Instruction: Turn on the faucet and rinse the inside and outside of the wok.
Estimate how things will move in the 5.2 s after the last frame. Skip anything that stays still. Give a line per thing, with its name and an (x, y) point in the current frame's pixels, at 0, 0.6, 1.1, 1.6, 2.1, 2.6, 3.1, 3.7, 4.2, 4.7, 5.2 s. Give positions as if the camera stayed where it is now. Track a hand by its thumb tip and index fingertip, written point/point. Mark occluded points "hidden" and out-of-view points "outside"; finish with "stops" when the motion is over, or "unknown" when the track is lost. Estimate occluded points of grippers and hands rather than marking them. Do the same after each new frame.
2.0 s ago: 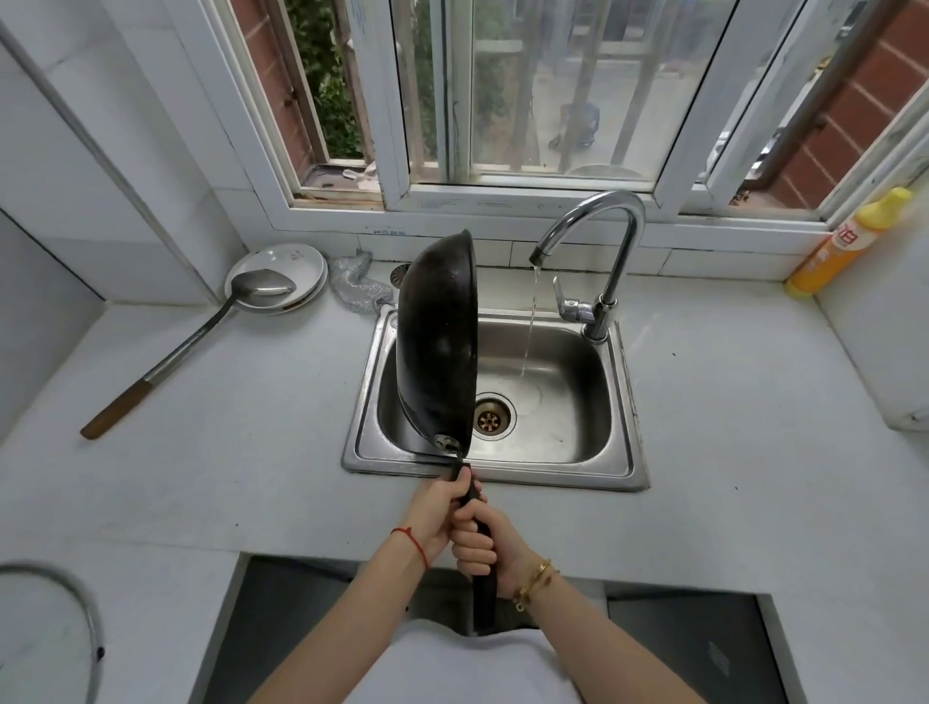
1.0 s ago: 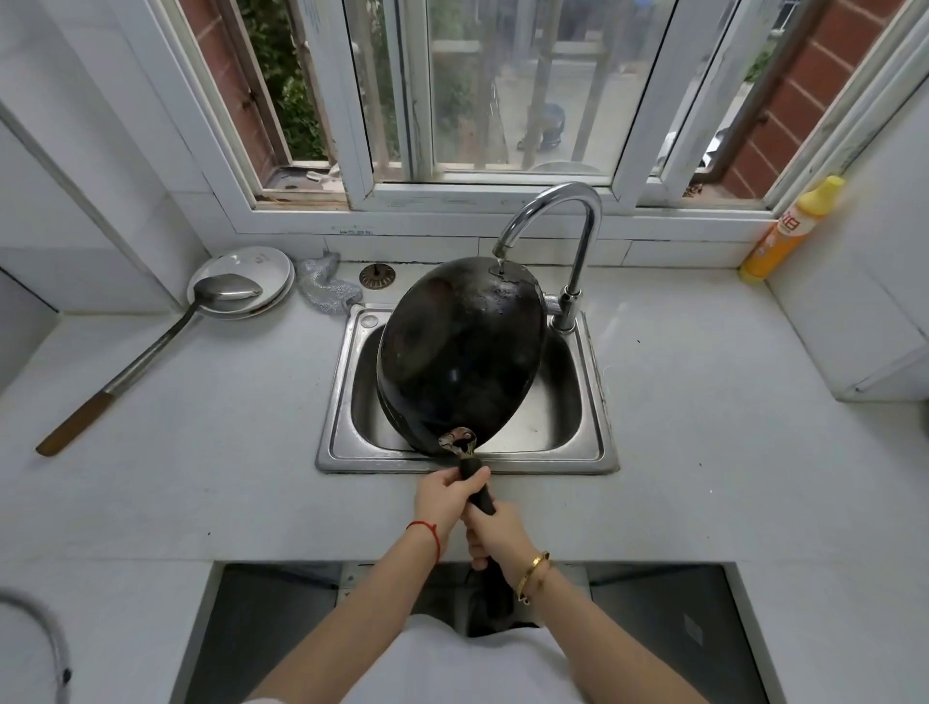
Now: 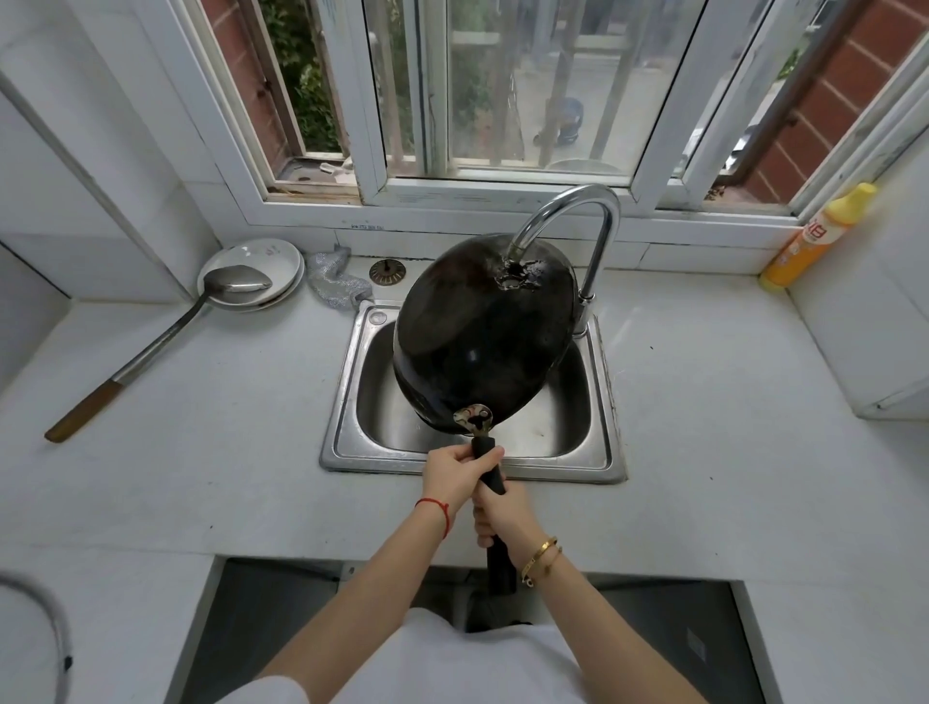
black wok with long handle: (485, 331) (472, 327) (476, 323) (478, 322) (475, 329) (484, 356) (476, 357) (492, 370) (480, 341) (465, 352) (487, 349)
left hand: (505, 452)/(496, 455) (494, 444)/(485, 449) (497, 444)/(489, 442) (501, 443)/(491, 441) (491, 450)/(484, 451) (495, 481)/(489, 480) (489, 478)/(484, 481) (503, 494)/(497, 493) (493, 459)/(486, 460) (489, 474)/(484, 480) (502, 472)/(495, 473)
right hand: (468, 480)/(477, 504) (458, 475)/(466, 493) (467, 472)/(480, 490) (470, 471)/(479, 489) (459, 480)/(469, 498) (463, 509)/(468, 535) (456, 507)/(464, 532) (469, 525)/(479, 549) (458, 489)/(467, 514) (457, 508)/(469, 529) (469, 502)/(479, 525)

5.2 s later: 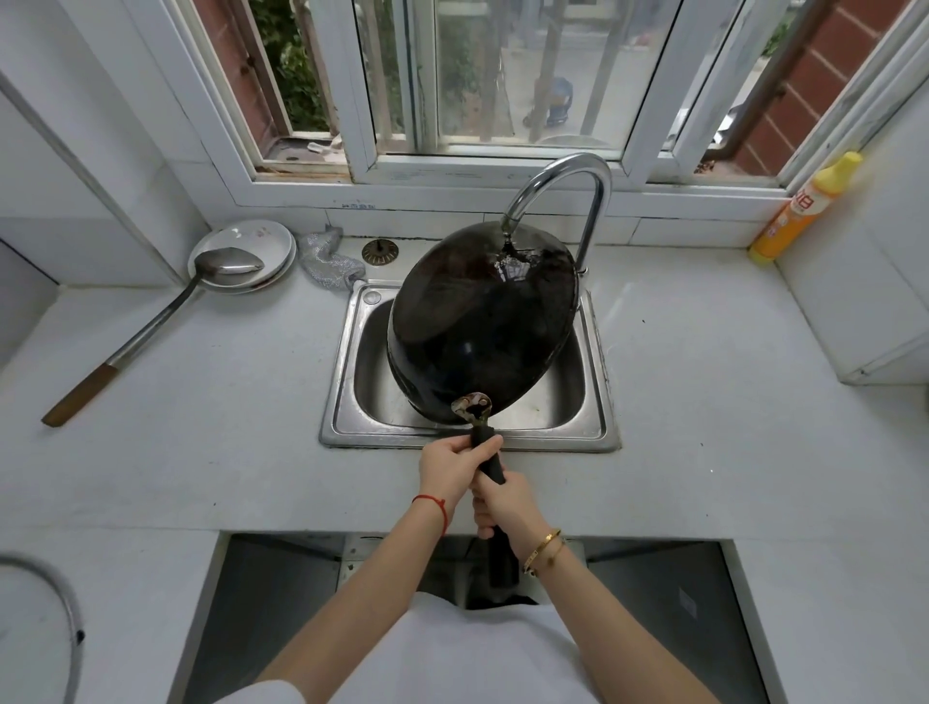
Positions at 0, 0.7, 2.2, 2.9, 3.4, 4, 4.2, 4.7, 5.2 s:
black wok with long handle: (482, 321) (423, 301) (463, 337) (457, 339) (441, 323) (447, 338) (448, 335) (440, 328) (442, 327)
left hand: (499, 440)/(492, 442) (468, 435)/(477, 441) (495, 464)/(507, 454) (481, 450)/(491, 450) (485, 470)/(491, 461) (480, 460)/(487, 463) (485, 465)/(495, 462) (489, 460)/(493, 461) (486, 455)/(493, 453)
right hand: (468, 470)/(479, 491) (450, 465)/(452, 483) (478, 485)/(476, 487) (459, 477)/(459, 474) (463, 487)/(462, 495) (458, 481)/(457, 481) (462, 485)/(463, 487) (470, 484)/(465, 489) (463, 480)/(463, 485)

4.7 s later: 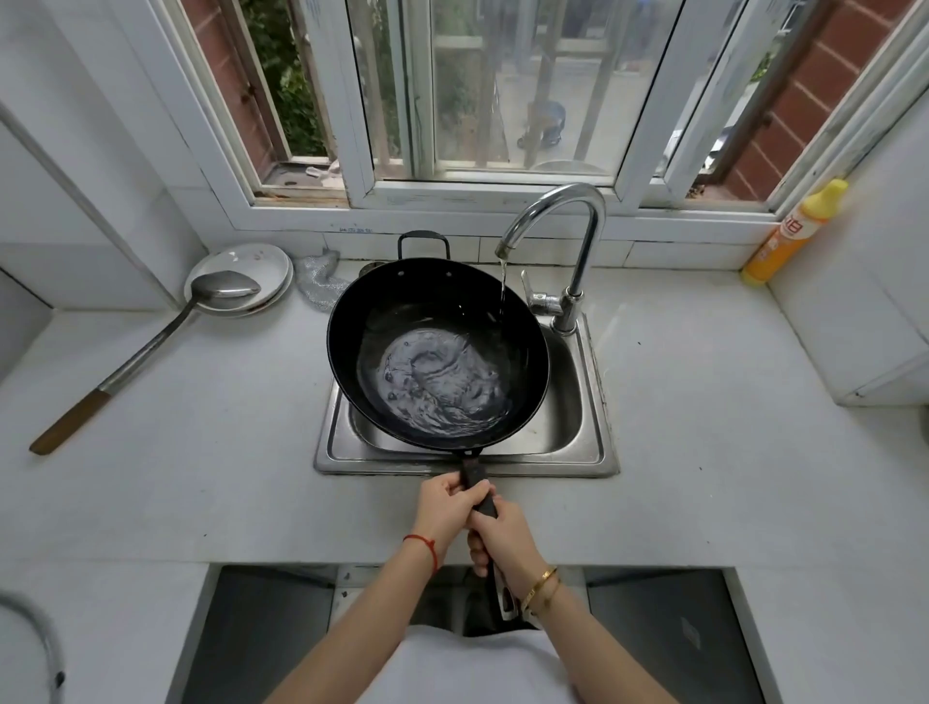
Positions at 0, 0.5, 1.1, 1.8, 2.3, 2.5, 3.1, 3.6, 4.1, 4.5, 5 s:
black wok with long handle: (437, 354) (439, 353) (435, 356) (445, 360) (430, 352) (424, 341) (417, 324) (439, 332) (451, 349) (453, 359) (450, 363)
left hand: (486, 488)/(491, 489) (483, 483)/(491, 481) (486, 495)/(492, 490) (488, 492)/(497, 488) (478, 488)/(472, 492) (471, 480)/(462, 493) (455, 463)/(445, 478) (472, 471)/(464, 486) (474, 479)/(480, 478) (471, 483)/(479, 480) (464, 494)/(472, 492)
right hand: (468, 514)/(462, 518) (460, 509)/(461, 514) (465, 524)/(467, 526) (464, 514)/(465, 511) (456, 516)/(457, 520) (447, 512)/(460, 523) (434, 496)/(464, 520) (441, 493)/(456, 515) (449, 499)/(449, 507) (445, 503)/(448, 513) (442, 507)/(444, 508)

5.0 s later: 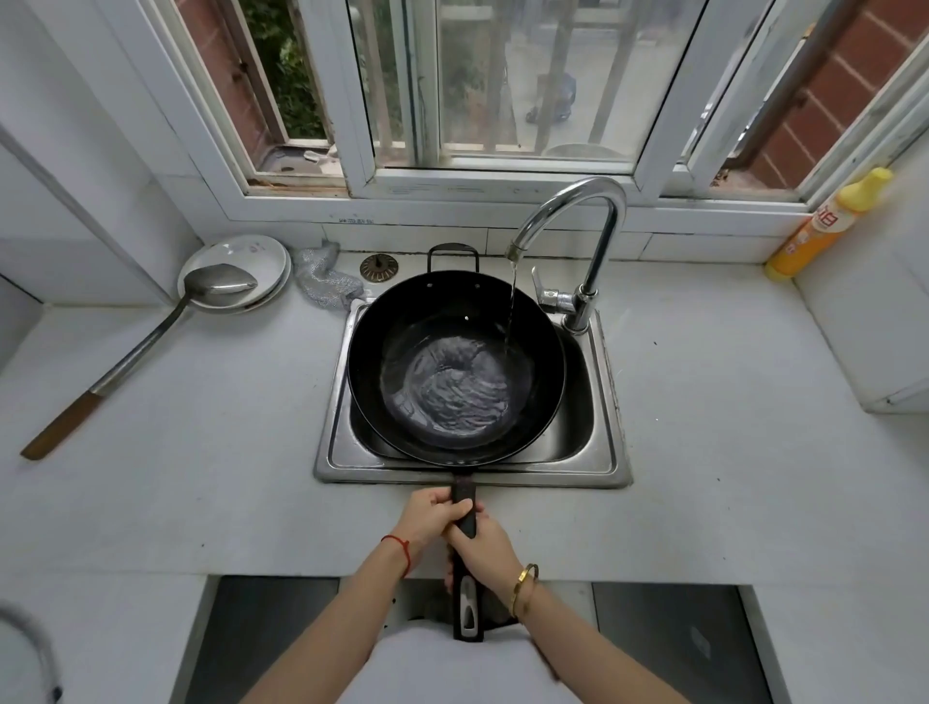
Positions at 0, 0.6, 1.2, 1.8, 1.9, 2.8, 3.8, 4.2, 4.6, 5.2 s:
black wok with long handle: (456, 369) (454, 371) (456, 370) (454, 370) (453, 371) (456, 376) (441, 375) (442, 368) (445, 335) (467, 346)
left hand: (469, 509)/(477, 505) (464, 511)/(472, 511) (462, 516)/(467, 514) (462, 515)/(470, 510) (462, 514)/(470, 510) (473, 511)/(484, 514) (493, 520)/(504, 509) (486, 506)/(497, 509) (485, 485)/(477, 510) (484, 496)/(476, 517)
right hand: (446, 524)/(448, 523) (544, 397)/(548, 420) (538, 308)/(525, 273) (543, 312)/(539, 295) (539, 341)/(539, 348) (445, 528)/(448, 534) (467, 543)/(470, 559) (449, 557)/(463, 561) (436, 528)/(480, 563) (429, 561)/(471, 582)

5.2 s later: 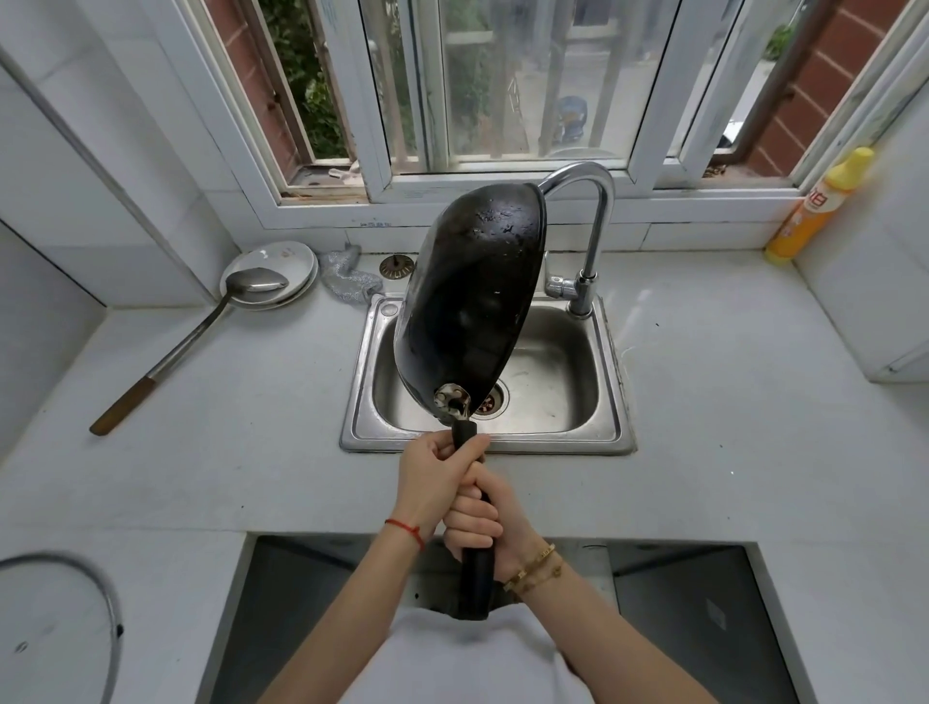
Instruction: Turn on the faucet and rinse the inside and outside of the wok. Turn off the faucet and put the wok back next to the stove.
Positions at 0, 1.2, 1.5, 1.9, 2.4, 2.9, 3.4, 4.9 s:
black wok with long handle: (469, 300) (431, 280) (417, 261) (413, 264) (415, 271) (385, 222) (361, 223) (744, 277)
left hand: (488, 435)/(482, 455) (457, 423)/(453, 444) (448, 417)/(446, 431) (444, 422)/(442, 435) (445, 430)/(443, 444) (443, 405)/(449, 431) (441, 426)/(463, 416) (711, 545)/(745, 544)
right hand: (439, 478)/(476, 500) (410, 470)/(450, 491) (400, 461)/(444, 490) (395, 471)/(439, 497) (402, 472)/(440, 503) (406, 459)/(446, 488) (408, 469)/(417, 476) (646, 548)/(641, 543)

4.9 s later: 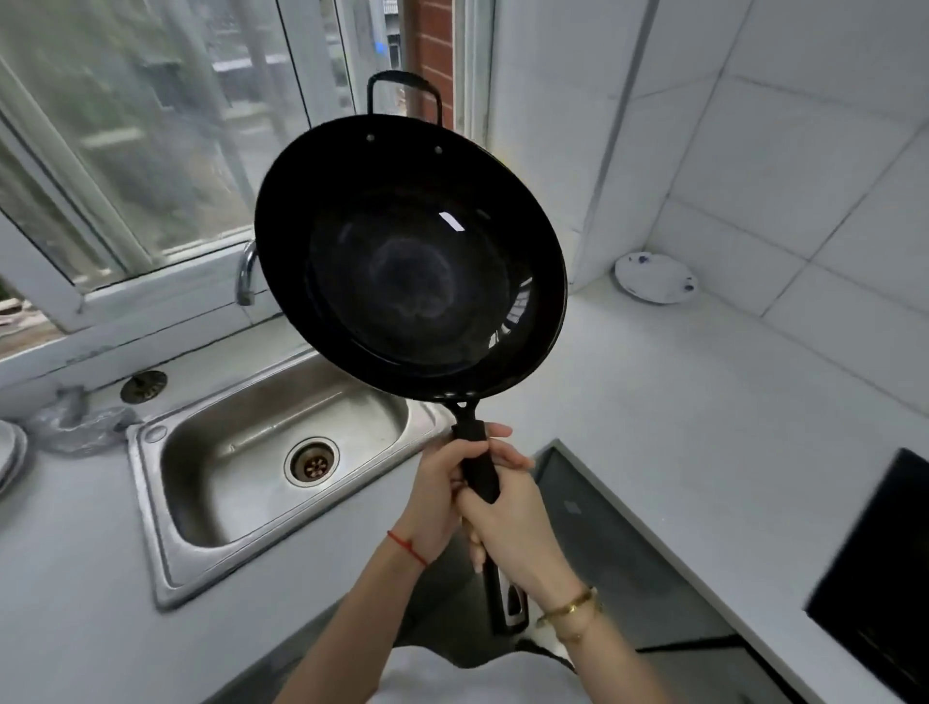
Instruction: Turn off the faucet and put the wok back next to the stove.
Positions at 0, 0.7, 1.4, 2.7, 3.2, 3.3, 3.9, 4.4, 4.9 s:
black wok with long handle: (411, 260) (694, 300) (865, 416) hidden hidden hidden hidden hidden hidden
left hand: (489, 449)/(511, 435) (719, 472)/(724, 459) (785, 581)/(801, 581) unknown
right hand: (457, 482)/(453, 482) (677, 500)/(672, 513) (733, 581)/(728, 588) outside unknown

